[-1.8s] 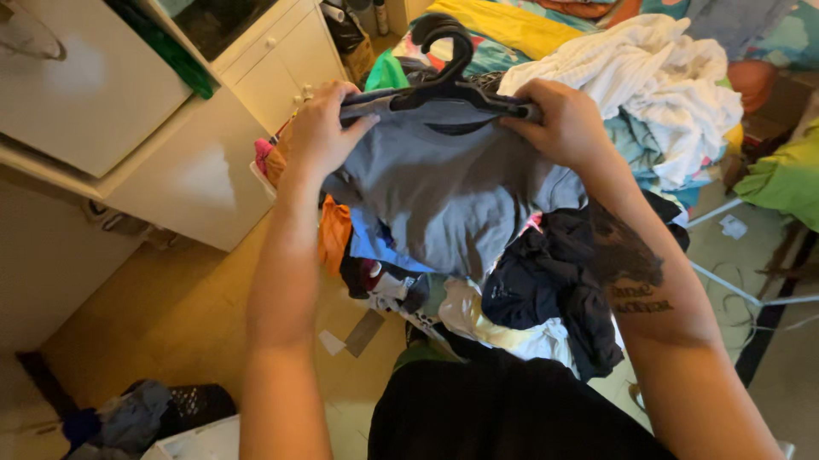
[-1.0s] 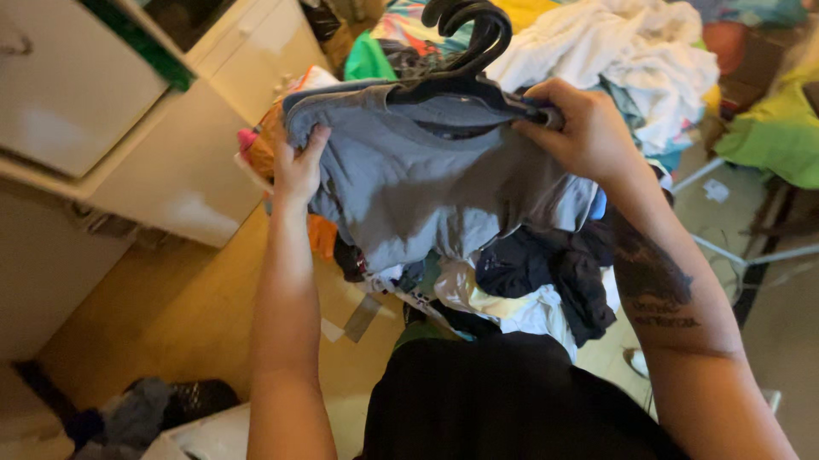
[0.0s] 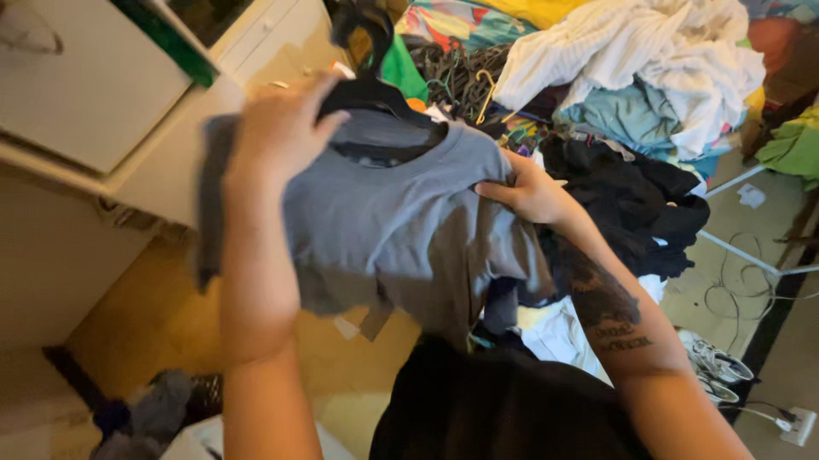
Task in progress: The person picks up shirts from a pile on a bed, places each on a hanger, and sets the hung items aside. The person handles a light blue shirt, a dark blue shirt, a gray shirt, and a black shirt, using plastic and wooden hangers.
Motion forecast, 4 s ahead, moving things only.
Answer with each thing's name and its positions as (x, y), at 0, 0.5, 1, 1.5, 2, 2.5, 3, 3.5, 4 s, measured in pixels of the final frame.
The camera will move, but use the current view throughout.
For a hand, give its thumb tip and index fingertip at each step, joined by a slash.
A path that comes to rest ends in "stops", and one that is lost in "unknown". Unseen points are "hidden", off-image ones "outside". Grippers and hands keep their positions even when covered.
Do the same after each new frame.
gray and blue shirts on black hangers: (384, 224) (403, 184) (396, 176) stops
black plastic hanger: hidden hidden hidden hidden hidden (433, 61) (441, 70) (442, 28) (524, 99)
left hand: (343, 118)/(334, 77) (396, 113)/(400, 96) (448, 132)/(445, 102) (489, 119)/(483, 105) (498, 127)/(495, 124) (457, 96)/(438, 90) (461, 108)/(458, 112) (460, 72)/(457, 62) (497, 118)/(509, 114)
right hand: (481, 195)/(472, 169) (498, 165)/(500, 152) (508, 154)/(518, 136) (505, 137)/(518, 118) (500, 140)/(515, 116) (492, 126)/(505, 103) (487, 124)/(499, 102) (478, 103)/(492, 77) (543, 106)/(585, 71)

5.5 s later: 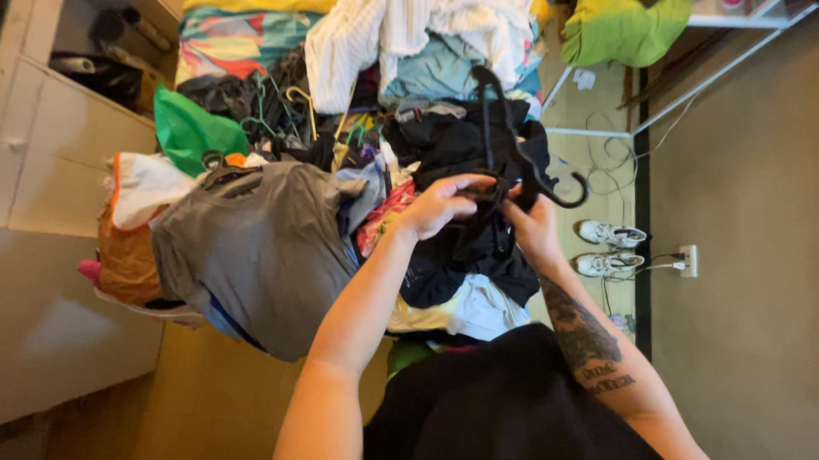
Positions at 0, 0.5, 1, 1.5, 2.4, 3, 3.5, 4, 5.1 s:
black plastic hanger: (514, 160) (546, 173) (524, 142) (461, 126) (443, 121) (485, 114) (436, 167) (369, 142) (355, 153)
black T-shirt: (480, 217) (469, 216) (454, 214) (453, 213) (436, 204) (439, 194) (440, 237) (394, 229) (405, 224)
left hand: (477, 212)/(494, 185) (434, 167)/(431, 165) (449, 157)/(450, 145) (425, 158)/(427, 145) (369, 157)/(372, 147) (365, 148)/(360, 144) (354, 209)/(355, 206) (316, 181)/(313, 176) (299, 132)/(300, 141)
right hand: (502, 202)/(507, 200) (531, 201)/(535, 200) (544, 158)/(547, 153) (466, 132)/(459, 132) (459, 116)/(450, 115) (481, 121)/(475, 116) (447, 141)/(440, 145) (394, 146)/(392, 148) (363, 146)/(393, 127)

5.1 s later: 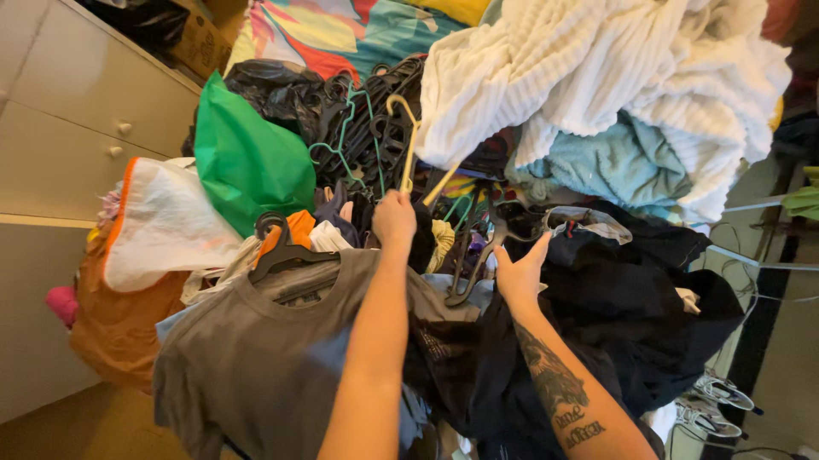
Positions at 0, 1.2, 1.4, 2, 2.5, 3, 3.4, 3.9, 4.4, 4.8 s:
black plastic hanger: (480, 253) (488, 307) (488, 307) hidden hidden hidden hidden hidden hidden hidden
black T-shirt: (499, 364) (499, 364) (499, 364) (548, 397) (631, 429) outside outside outside outside outside
yellow hanger: (420, 160) (584, 397) (647, 377) outside outside outside outside outside hidden hidden
left hand: (404, 192)/(400, 200) (455, 349)/(433, 303) (412, 346)/(413, 304) (524, 335)/(517, 323) (669, 372)/(662, 354) outside outside outside unknown
right hand: (495, 247)/(547, 232) (661, 391)/(661, 378) (667, 415)/(664, 405) outside outside outside outside outside unknown

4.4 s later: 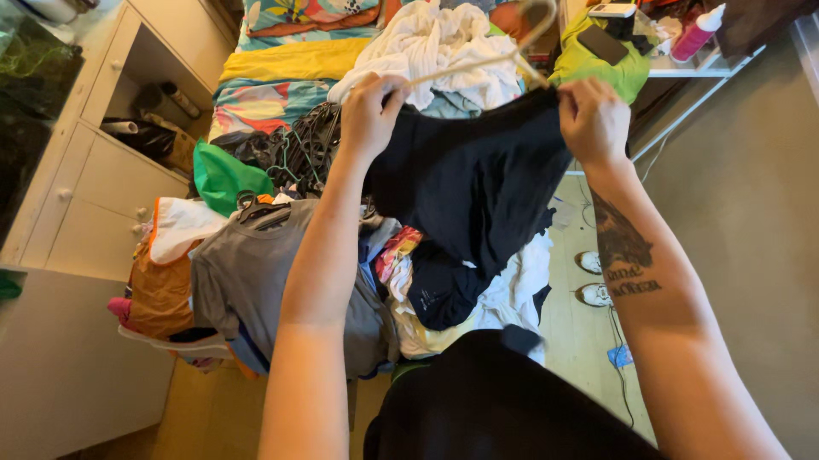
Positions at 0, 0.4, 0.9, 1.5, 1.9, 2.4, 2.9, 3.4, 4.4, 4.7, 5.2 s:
black T-shirt: (473, 172) (455, 128) (425, 80) (434, 92) (438, 100) (431, 109) (379, 151) (351, 271) (296, 372) (285, 309) (300, 301)
yellow hanger: (484, 70) (447, 23) (428, 29) (433, 44) (438, 56) (427, 73) (374, 117) (351, 272) (245, 293) (245, 233) (254, 229)
left hand: (405, 91)/(403, 91) (385, 34)/(380, 33) (347, 39)/(341, 14) (337, 58)/(336, 40) (379, 64)/(365, 49) (359, 90)/(355, 71) (299, 156)/(290, 145) (278, 335)/(268, 330) (190, 323)/(182, 312) (208, 251)/(207, 244) (232, 231)/(229, 233)
right hand: (568, 96)/(566, 96) (533, 96)/(532, 82) (529, 37)/(535, 25) (537, 50)/(536, 35) (523, 61)/(521, 46) (500, 61)/(496, 47) (459, 110)/(465, 84) (418, 245)/(416, 231) (307, 275)/(300, 267) (300, 231)/(296, 209) (327, 252)/(327, 232)

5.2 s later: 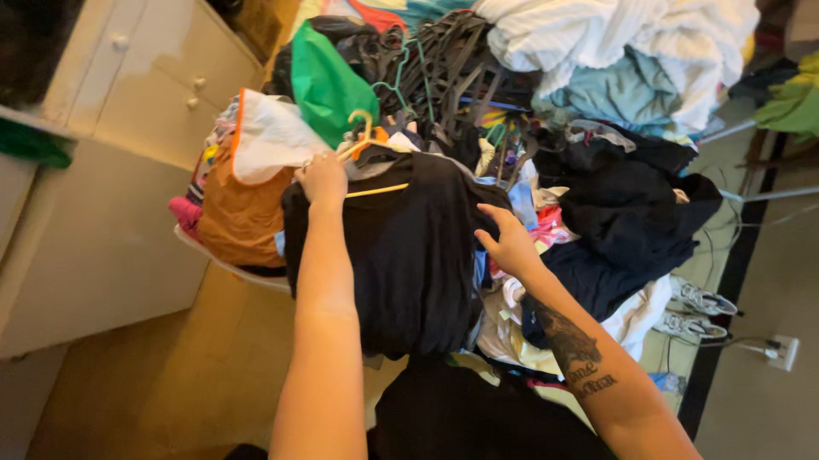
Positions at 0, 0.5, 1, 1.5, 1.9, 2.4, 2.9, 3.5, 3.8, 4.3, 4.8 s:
black T-shirt: (390, 256) (373, 246) stops
black garment: (633, 204) (633, 204) (633, 204) (645, 213) (614, 230) (618, 229) (634, 249) (628, 265) (663, 246) (643, 255) (658, 224)
left hand: (340, 158)/(333, 157) (471, 200)/(454, 174) (583, 255)/(574, 233) (613, 249)/(587, 216) (597, 285)/(603, 278) (603, 266)/(589, 256) (629, 300)/(645, 284) (642, 366)/(655, 340) (603, 287)/(594, 281) (636, 316)/(637, 316) (590, 250)/(585, 254)
right hand: (478, 233)/(482, 206) (559, 226)/(568, 198) (653, 251)/(665, 230) (620, 270)/(619, 254) (631, 260)/(629, 252) (611, 254)/(609, 243) (653, 302)/(649, 298) (674, 286)/(682, 265) (773, 273)/(783, 266) (682, 273)/(673, 257) (777, 237)/outside

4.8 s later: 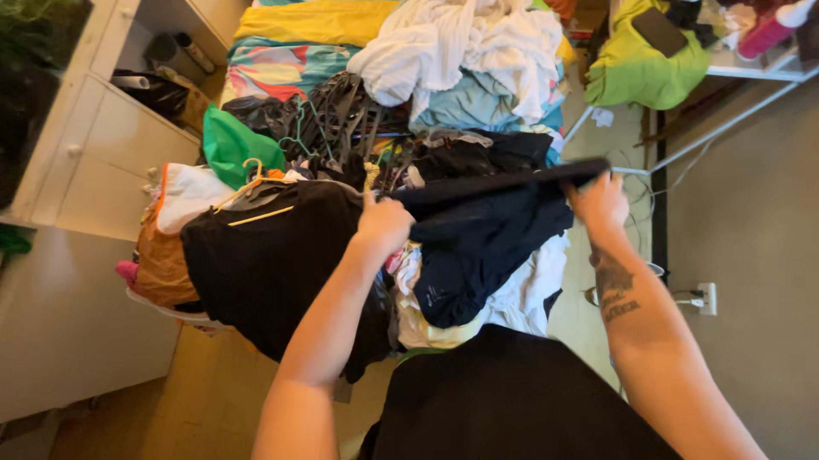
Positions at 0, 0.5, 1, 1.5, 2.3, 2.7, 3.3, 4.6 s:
black garment: (486, 198) (471, 170) (451, 204) (438, 218) (434, 213) (423, 218) (423, 218) (427, 212)
dark gray plastic hanger: hidden hidden hidden hidden (359, 144) (359, 144) (358, 148) (309, 175)
left hand: (401, 225)/(405, 230) (391, 188)/(376, 169) (383, 239)/(367, 209) (380, 235)/(355, 211) (391, 177)/(382, 168) (356, 154)/(351, 152) (360, 179)/(337, 166) (285, 180)/(286, 186)
right hand: (564, 186)/(606, 170) (559, 157)/(564, 132) (512, 174)/(517, 155) (469, 184)/(476, 169) (429, 168)/(434, 151) (380, 155)/(378, 130) (383, 149)/(373, 135) (429, 150)/(431, 140)

